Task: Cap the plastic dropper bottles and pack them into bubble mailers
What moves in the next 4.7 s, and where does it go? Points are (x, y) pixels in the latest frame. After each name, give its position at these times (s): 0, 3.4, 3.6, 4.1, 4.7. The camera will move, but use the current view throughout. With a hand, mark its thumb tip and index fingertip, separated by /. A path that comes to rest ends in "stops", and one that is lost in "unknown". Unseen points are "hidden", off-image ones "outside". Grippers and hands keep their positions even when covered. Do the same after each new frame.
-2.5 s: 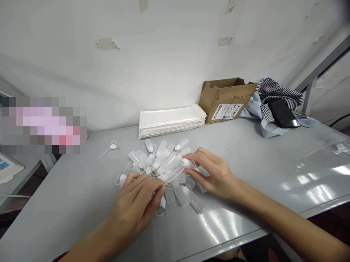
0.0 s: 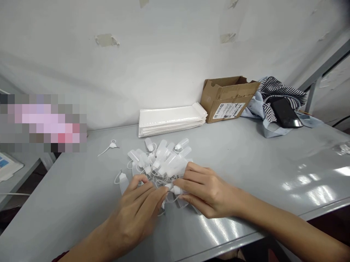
white bubble mailer: (171, 116) (171, 116) (165, 115) (171, 119) (203, 142)
left hand: (160, 192)/(169, 193) (148, 180)/(155, 175) (147, 181)/(154, 175) (125, 141)/(139, 142) (197, 165)/(194, 176)
right hand: (182, 197)/(174, 189) (174, 115)/(172, 107) (175, 123)/(173, 118) (195, 112)/(182, 114) (189, 151)/(204, 107)

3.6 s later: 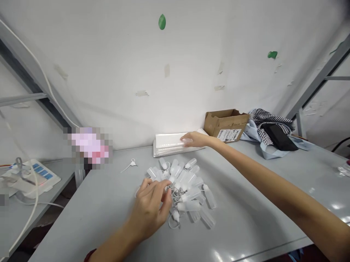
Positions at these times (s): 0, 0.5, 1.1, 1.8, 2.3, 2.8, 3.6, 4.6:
white bubble mailer: (178, 139) (185, 142) (206, 158) (221, 158) (224, 164) (221, 165) (222, 153) (217, 169)
translucent plastic dropper bottle: hidden hidden hidden (183, 177) (177, 165) hidden hidden hidden
translucent plastic dropper bottle: hidden hidden hidden hidden hidden hidden (174, 166) (189, 170)
left hand: (168, 189)/(174, 184) (154, 157)/(161, 159) (205, 178)/(204, 188) (185, 178)/(184, 175) (180, 167)/(179, 163) (184, 171)/(188, 167) (178, 170)/(174, 169) (188, 173)/(194, 166)
right hand: (184, 145)/(182, 141) (201, 137)/(191, 138) (199, 166)/(207, 134) (214, 168)/(206, 146) (221, 168)/(205, 155) (216, 170)/(204, 159) (214, 158)/(215, 144) (209, 173)/(201, 161)

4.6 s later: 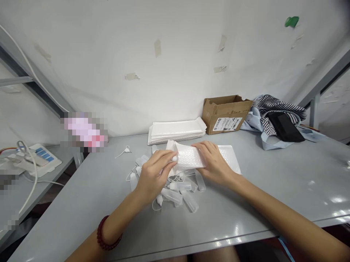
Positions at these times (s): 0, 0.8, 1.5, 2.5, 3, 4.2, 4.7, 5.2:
white bubble mailer: (204, 158) (210, 145) (203, 158) (200, 164) (204, 162) (225, 142) stops
white bubble mailer: (176, 128) (176, 128) (176, 128) (176, 128) (176, 128) (176, 128) (181, 126) (222, 123)
translucent plastic dropper bottle: hidden (175, 165) (176, 158) hidden hidden hidden hidden hidden
left hand: (173, 161)/(180, 154) (174, 168)/(176, 165) (173, 162)/(179, 158) (175, 167)/(180, 170) (175, 157)/(177, 165) (211, 145)/(208, 144) (181, 134)/(180, 128) (200, 146)/(204, 138)
right hand: (199, 162)/(191, 150) (205, 149)/(205, 134) (200, 164)/(190, 150) (195, 171)/(185, 156) (193, 169)/(177, 160) (205, 148)/(212, 139) (203, 151)/(211, 141) (205, 141)/(197, 136)

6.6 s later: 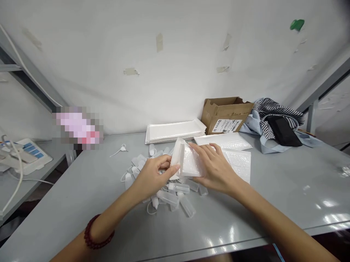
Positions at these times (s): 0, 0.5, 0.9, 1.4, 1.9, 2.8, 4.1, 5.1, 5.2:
white bubble mailer: (211, 163) (217, 162) (213, 167) (218, 160) (215, 164) (215, 169) (218, 162) (228, 144) (228, 143)
translucent plastic dropper bottle: (179, 188) (181, 181) (180, 164) hidden hidden hidden hidden hidden hidden
translucent plastic dropper bottle: (168, 197) (168, 197) (168, 197) (168, 203) (174, 168) hidden hidden hidden hidden
left hand: (181, 168)/(179, 170) (175, 184)/(173, 182) (175, 167)/(177, 164) (162, 194)/(164, 183) (172, 178)/(170, 180) (175, 171)/(182, 175) (178, 174)/(186, 166) (185, 137)/(184, 131) (185, 137)/(185, 131)
right hand: (195, 171)/(189, 144) (200, 164)/(194, 146) (196, 173)/(187, 153) (201, 161)/(195, 142) (199, 165)/(192, 146) (189, 178)/(181, 158) (196, 166)/(189, 171) (210, 146)/(212, 136) (210, 146)/(212, 136)

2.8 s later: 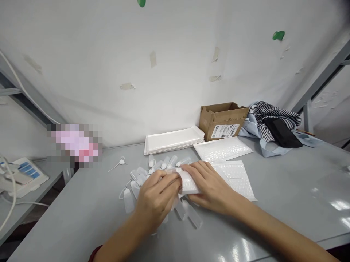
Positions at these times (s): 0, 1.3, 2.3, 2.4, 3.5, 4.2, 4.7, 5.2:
white bubble mailer: (216, 180) (219, 172) (234, 150) (234, 150) (231, 149) stops
stack of white bubble mailers: (174, 140) (174, 140) (174, 140) (174, 139) (165, 130) (163, 130) (162, 130) (169, 130)
left hand: (175, 185)/(183, 188) (178, 187)/(186, 178) (184, 146)/(183, 139) (184, 145)/(183, 139) (162, 123)/(165, 124) unknown
right hand: (191, 190)/(180, 169) (197, 178)/(190, 183) (209, 153)/(211, 143) (209, 153)/(211, 143) (209, 153)/(210, 143) (209, 153)/(211, 143) (209, 153)/(211, 143) (199, 145)/(203, 131)

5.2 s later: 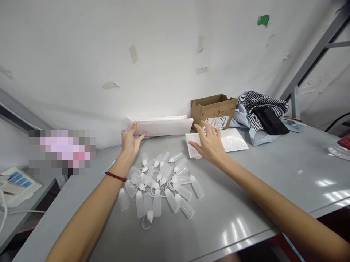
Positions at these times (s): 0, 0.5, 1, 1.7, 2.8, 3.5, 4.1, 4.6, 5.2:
stack of white bubble mailers: (160, 127) (159, 126) (158, 136) (163, 138) (158, 141) stops
white bubble mailer: hidden hidden hidden (161, 135) (157, 136) (187, 154) (183, 163) (201, 151) (199, 160)
left hand: (136, 122)/(127, 121) (132, 122)/(129, 121) (131, 128)/(136, 129) (144, 153)/(140, 153) (126, 148)/(133, 159) (151, 164)/(149, 167) (150, 165)/(151, 159) (153, 180)/(155, 180) (144, 171)/(144, 159)
right hand: (189, 139)/(194, 124) (165, 125)/(164, 120) (164, 134)/(160, 132) (162, 141)/(160, 133) (154, 154)/(143, 131) (174, 171)/(168, 145) (171, 177)/(164, 150) (193, 156)/(180, 147) (189, 169)/(178, 154)

